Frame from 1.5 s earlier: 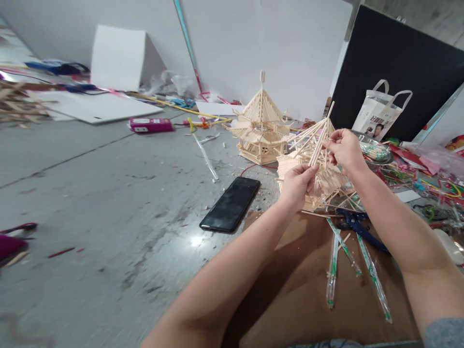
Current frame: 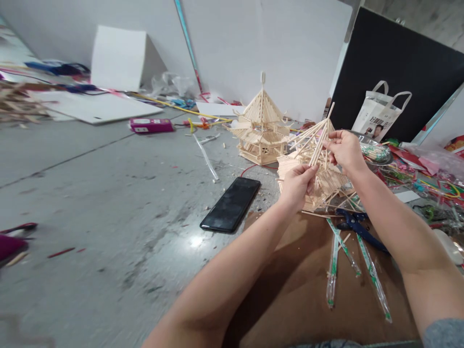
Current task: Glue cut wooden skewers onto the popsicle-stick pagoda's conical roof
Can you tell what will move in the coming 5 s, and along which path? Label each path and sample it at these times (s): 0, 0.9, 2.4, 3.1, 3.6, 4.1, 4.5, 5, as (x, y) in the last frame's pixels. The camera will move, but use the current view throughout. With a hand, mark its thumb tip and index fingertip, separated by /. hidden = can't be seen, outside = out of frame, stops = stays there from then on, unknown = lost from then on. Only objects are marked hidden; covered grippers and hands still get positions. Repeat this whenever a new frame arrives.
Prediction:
thin wooden skewer: (320, 147) (319, 148) (339, 174) (326, 216) (323, 217) hidden hidden hidden
cut wooden skewer: hidden hidden hidden hidden hidden hidden (359, 204) (337, 168)
left hand: (321, 166)/(312, 175) (318, 170)/(311, 172) (320, 179)/(322, 179) (317, 217)/(313, 224) (319, 221)/(316, 224) (335, 240)/(335, 242) (334, 237)/(332, 242) (337, 180)/(333, 190)
right hand: (322, 142)/(330, 138) (319, 142)/(330, 138) (356, 168)/(355, 169) (334, 218)/(332, 220) (327, 217)/(326, 218) (353, 241)/(352, 245) (370, 216)/(362, 216) (333, 167)/(338, 168)

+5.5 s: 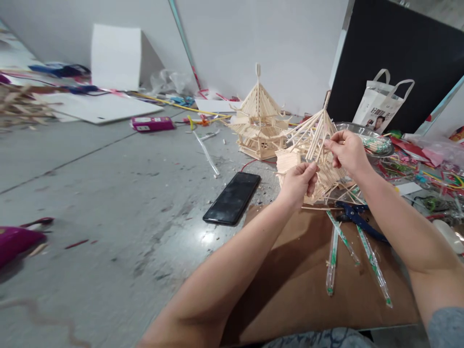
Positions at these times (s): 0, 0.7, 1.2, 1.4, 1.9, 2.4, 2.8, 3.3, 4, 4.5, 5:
right hand: (323, 140)/(333, 142) (319, 139)/(330, 137) (318, 139)/(329, 136) (318, 139)/(329, 137) (318, 140)/(329, 138) (318, 140)/(328, 137) (318, 141)/(328, 137) (318, 139)/(328, 135) (321, 134)/(329, 131) stops

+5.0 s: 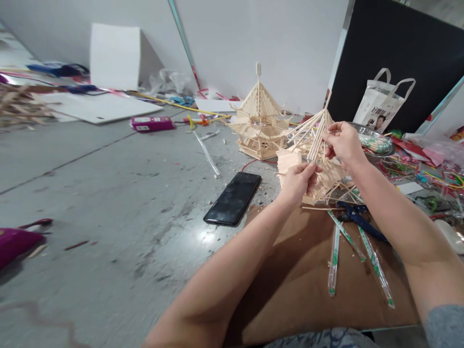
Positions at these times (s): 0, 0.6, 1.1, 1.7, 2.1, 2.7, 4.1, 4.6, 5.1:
blue ratchet cutter: (355, 215) (355, 215) (355, 215) (355, 215) (355, 215) (355, 215) (360, 203) (390, 189) (395, 192)
cut wooden skewer: (320, 146) (320, 147) (319, 147) (319, 147) (319, 146) (320, 161) (329, 204) (326, 197) (347, 229)
left hand: (318, 161)/(320, 173) (318, 160)/(320, 172) (318, 160)/(320, 172) (319, 161)/(317, 169) (318, 162)/(318, 168) (324, 170)/(323, 180) (324, 210)/(323, 215) (321, 204)/(322, 206) (339, 234)/(339, 238)
right hand: (322, 134)/(330, 129) (322, 131)/(332, 128) (322, 132)/(331, 129) (322, 132)/(331, 130) (322, 132)/(331, 130) (348, 149)/(350, 152) (372, 218)/(369, 207) (380, 209)/(378, 204) unknown

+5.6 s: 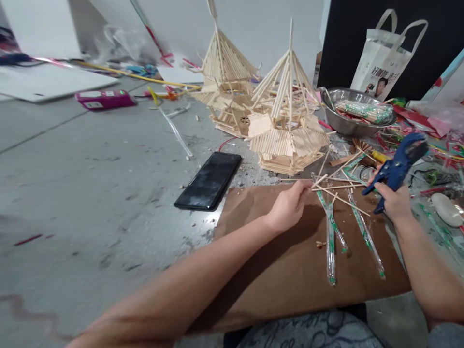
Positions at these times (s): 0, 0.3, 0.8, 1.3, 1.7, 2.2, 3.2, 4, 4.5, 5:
blue ratchet cutter: (396, 169) (336, 196) (333, 203) (338, 206) stops
cut wooden skewer: (318, 183) (315, 184) (307, 178) (303, 181) (303, 180) hidden hidden hidden hidden hidden
short wooden skewer: hidden hidden hidden hidden hidden hidden (321, 107) (285, 105) stops
left hand: (308, 194)/(312, 193) (308, 191)/(309, 192) (301, 184)/(300, 192) (302, 191)/(300, 194) (304, 191)/(304, 192) (308, 187)/(307, 190) (307, 136)/(310, 147) (284, 122)/(281, 134) (285, 119)/(281, 131) (284, 119)/(279, 131)
right hand: (376, 184)/(373, 171) (346, 204)/(340, 183) (336, 211)/(337, 188) (356, 169)/(352, 171) (360, 168)/(355, 169) unknown

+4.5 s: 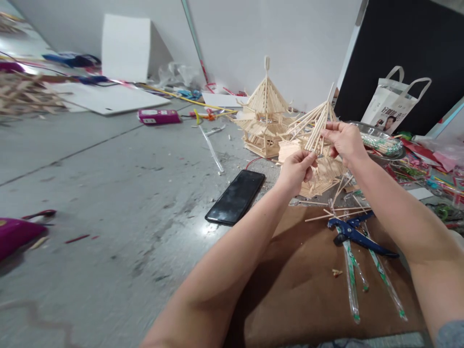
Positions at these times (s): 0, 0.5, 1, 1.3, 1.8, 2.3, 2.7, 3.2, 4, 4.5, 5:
blue ratchet cutter: (352, 232) (352, 232) (352, 232) (352, 232) (352, 232) (352, 232) (352, 232) (349, 228) (375, 207) (377, 208) (349, 223)
short wooden skewer: (319, 138) (319, 138) (319, 138) (319, 138) (319, 138) (339, 156) (350, 210) (332, 208) (339, 220) (336, 212) (340, 222)
left hand: (318, 152)/(312, 160) (318, 152)/(311, 160) (318, 152)/(311, 161) (318, 152)/(312, 160) (318, 151)/(311, 161) (334, 173)/(328, 181) (347, 216)/(347, 216) (332, 213)/(331, 215) (340, 225)/(336, 236) (335, 218)/(330, 227) (336, 226)/(338, 229)
right hand: (318, 130)/(323, 130) (317, 130)/(330, 125) (318, 129)/(332, 125) (318, 129)/(332, 124) (317, 130)/(331, 125) (360, 153)/(357, 151) (358, 210)/(354, 209) (369, 240)/(366, 230) (369, 230)/(357, 218) (370, 223)/(370, 206) (357, 237)/(350, 215)

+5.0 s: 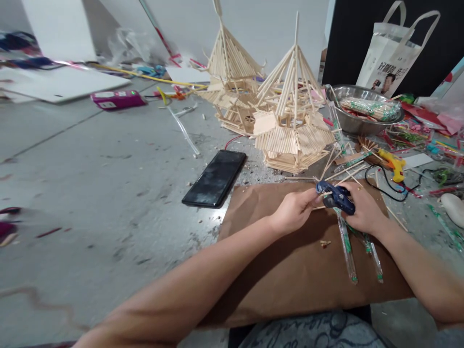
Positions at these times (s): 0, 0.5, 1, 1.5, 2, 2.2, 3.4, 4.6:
short wooden skewer: (325, 195) (326, 197) (326, 197) (322, 197) (317, 194) (320, 194) (315, 193) (326, 202)
left hand: (319, 200)/(323, 203) (319, 203)/(327, 203) (321, 203)/(327, 205) (321, 201)/(319, 202) (318, 197)/(325, 196) (325, 199)/(331, 199) (317, 193)/(322, 195) (328, 204)/(319, 215)

